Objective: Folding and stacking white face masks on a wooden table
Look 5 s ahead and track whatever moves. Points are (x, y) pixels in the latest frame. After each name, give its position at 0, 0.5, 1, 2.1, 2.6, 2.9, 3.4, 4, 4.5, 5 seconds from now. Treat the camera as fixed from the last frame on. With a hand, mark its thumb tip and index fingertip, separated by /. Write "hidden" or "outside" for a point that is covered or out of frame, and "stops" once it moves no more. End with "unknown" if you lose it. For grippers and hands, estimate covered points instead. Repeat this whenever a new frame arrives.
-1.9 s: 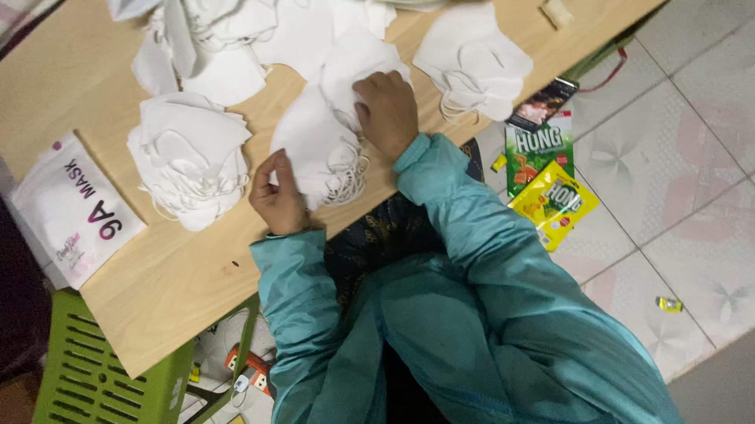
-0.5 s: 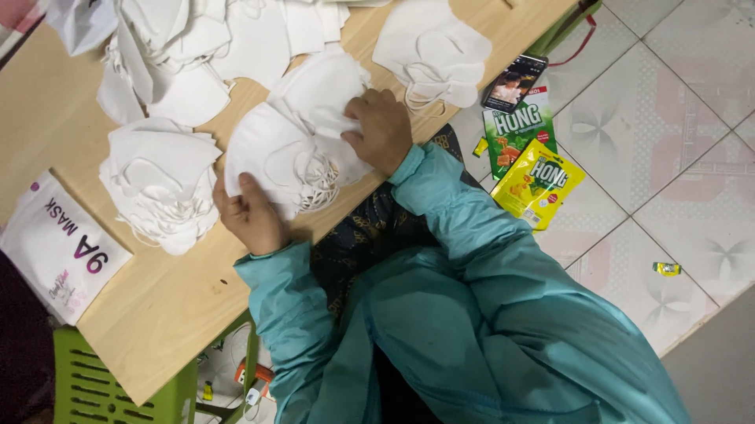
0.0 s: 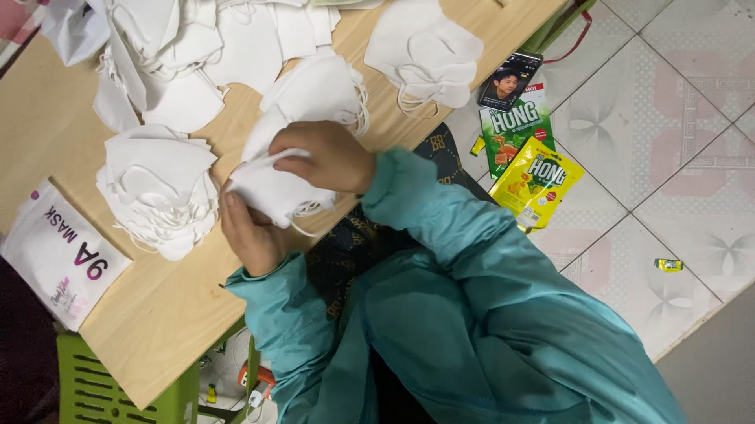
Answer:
stack of white face masks: (281, 188) (276, 168) (279, 169) (282, 159) (284, 161) (289, 175) (287, 163) (288, 157) stops
left hand: (226, 199)/(233, 175) (250, 168)/(199, 158) (252, 170)/(244, 156) (258, 167)/(199, 165) (253, 170)/(251, 161) (244, 177)/(250, 156) (252, 172)/(253, 168) (260, 167)/(234, 157) (258, 174)/(257, 162) (257, 167)/(251, 155)
right hand: (275, 163)/(269, 155) (317, 98)/(330, 49) (326, 71)/(333, 43) (319, 86)/(330, 47) (339, 54)/(340, 48) (306, 108)/(311, 98) (321, 84)/(339, 43) (340, 42)/(348, 13) (290, 126)/(293, 104) (316, 92)/(310, 89)

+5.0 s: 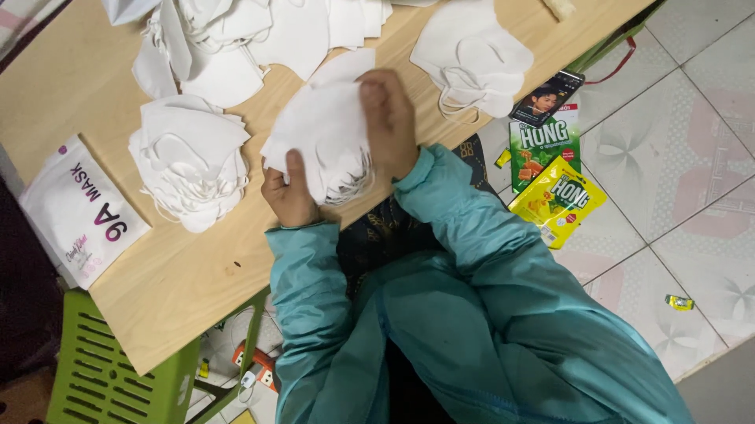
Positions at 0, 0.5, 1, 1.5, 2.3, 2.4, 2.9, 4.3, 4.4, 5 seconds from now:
stack of white face masks: (321, 147) (317, 155) (323, 146) (320, 161) (211, 197) (173, 221) (305, 160) (318, 163) (318, 161) (306, 153)
stack of white face masks: hidden hidden hidden hidden (306, 138) (306, 143) (373, 64) (378, 68) stops
left hand: (291, 153)/(286, 140) (289, 153)/(286, 140) (298, 150)/(293, 139) (286, 153)/(276, 138) (196, 217)/(169, 209) (158, 262)/(138, 238) (278, 169)/(258, 161) (297, 164)/(247, 159) (296, 166)/(236, 162) (281, 175)/(297, 189)
right hand: (367, 87)/(360, 82) (331, 108)/(330, 109) (356, 82)/(359, 68) (352, 108)/(347, 89) (303, 196)/(286, 155) (308, 210)/(284, 172) (351, 136)/(359, 72) (358, 115)/(351, 98) (377, 100)/(372, 77) (319, 159)/(318, 163)

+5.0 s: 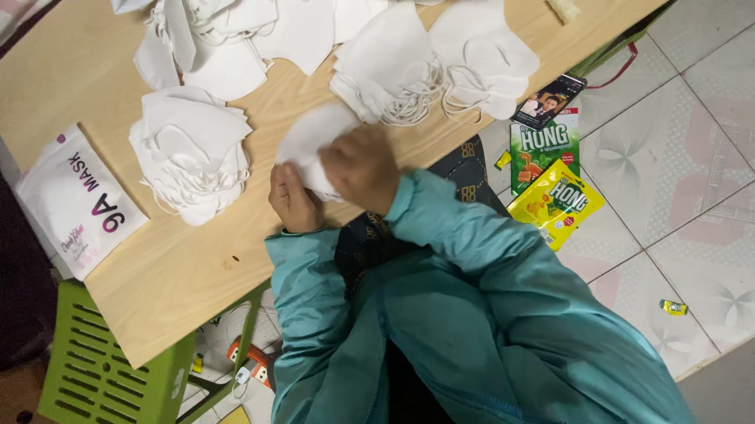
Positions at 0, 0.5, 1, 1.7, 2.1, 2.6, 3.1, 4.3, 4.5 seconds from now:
stack of white face masks: (311, 147) (329, 156) (316, 147) (323, 159) (326, 156) (325, 166) (321, 155) (331, 168) (328, 162)
left hand: (286, 168)/(301, 183) (301, 165)/(281, 149) (295, 163)/(300, 157) (299, 164)/(301, 156) (304, 160)/(286, 153) (287, 163)/(299, 150) (290, 164)/(259, 153) (304, 165)/(300, 160) (296, 164)/(274, 152)
right hand: (325, 153)/(325, 156) (393, 92)/(391, 86) (316, 190)/(315, 182) (348, 136)/(343, 131) (354, 130)/(353, 120) (346, 141)/(350, 148) (361, 157)/(366, 117) (339, 127)/(335, 109) (370, 102)/(372, 79)

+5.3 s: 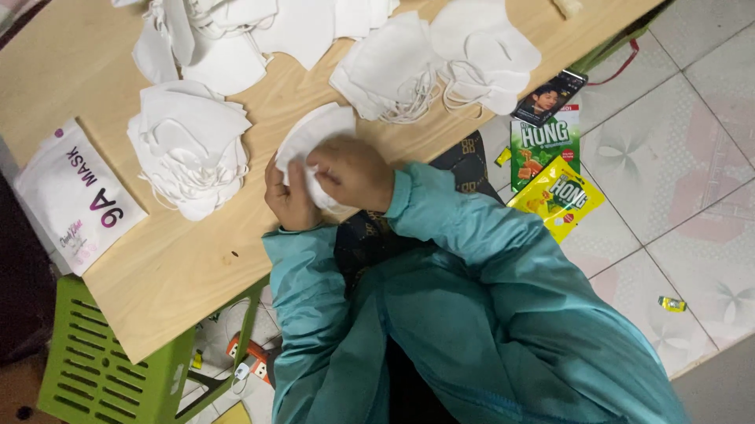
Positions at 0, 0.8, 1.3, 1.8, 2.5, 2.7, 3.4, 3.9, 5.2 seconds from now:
stack of white face masks: (314, 144) (312, 166) (315, 166) (324, 160) (337, 165) (318, 144) (307, 148) stops
left hand: (294, 162)/(289, 152) (330, 212)/(290, 167) (326, 184)/(287, 171) (335, 172)/(272, 142) (344, 175)/(324, 131) (315, 147)/(302, 143) (284, 148)/(290, 133) (284, 144)/(291, 131) (287, 144)/(294, 138)
right hand: (317, 174)/(307, 164) (332, 182)/(333, 143) (326, 183)/(323, 124) (336, 172)/(324, 108) (335, 180)/(324, 147) (332, 161)/(340, 100) (345, 147)/(346, 97) (348, 143)/(342, 119) (348, 147)/(342, 124)

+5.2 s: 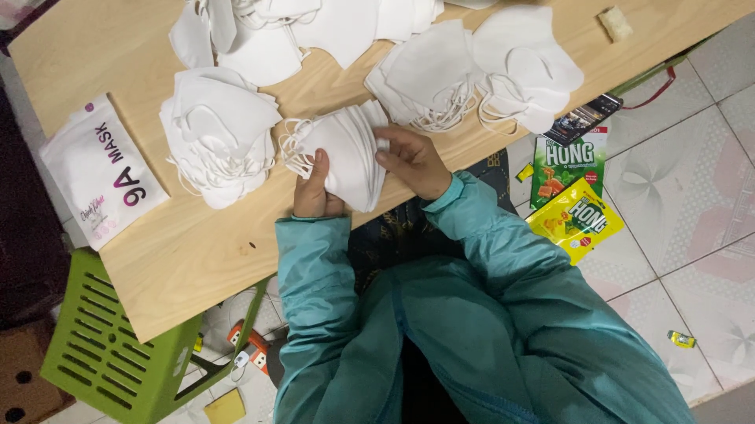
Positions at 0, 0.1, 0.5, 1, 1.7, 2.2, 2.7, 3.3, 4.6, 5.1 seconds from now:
stack of white face masks: (342, 153) (342, 153) (343, 152) (343, 152) (347, 154) (350, 154) (353, 155) (345, 156) (317, 158) (281, 169)
left hand: (320, 145)/(327, 139) (320, 147)/(326, 142) (321, 147)/(325, 141) (325, 145)/(329, 145) (330, 141)/(325, 152) (336, 142)/(328, 155) (337, 145)/(332, 145) (366, 179)/(277, 143) (343, 178)/(295, 162) (333, 177)/(289, 171)
right hand: (379, 154)/(375, 130) (376, 152)/(377, 109) (377, 160)/(372, 136) (384, 153)/(375, 135) (383, 159)/(376, 135) (389, 148)/(375, 131) (393, 156)/(401, 97) (367, 170)/(364, 126) unknown

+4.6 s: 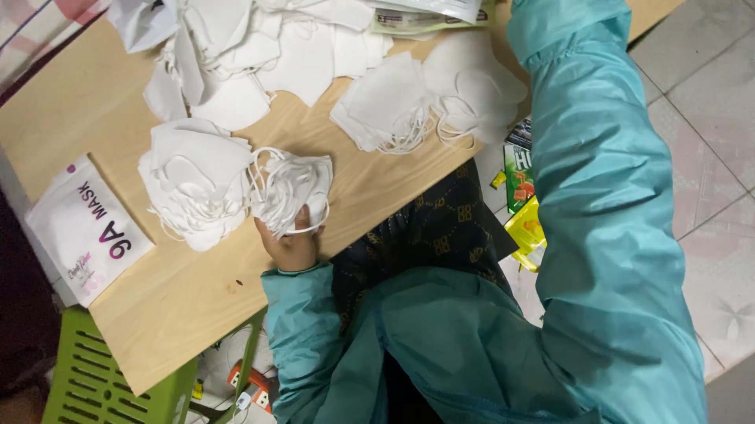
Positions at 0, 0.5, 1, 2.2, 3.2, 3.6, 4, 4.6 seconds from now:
stack of white face masks: (293, 191) (260, 205) (260, 203) (356, 186) (342, 178) (344, 191) (318, 202) (314, 249)
light green mask pouch: (431, 16) (391, 29) (340, 140) (312, 179) (304, 188) (312, 190) (331, 194) (330, 234)
left hand: (319, 207)/(272, 197) (312, 207)/(268, 206) (354, 217)/(323, 194) (362, 164)/(341, 155) (336, 200)/(331, 196) (345, 198)/(335, 180) (393, 206)/(392, 188) (322, 248)/(309, 234)

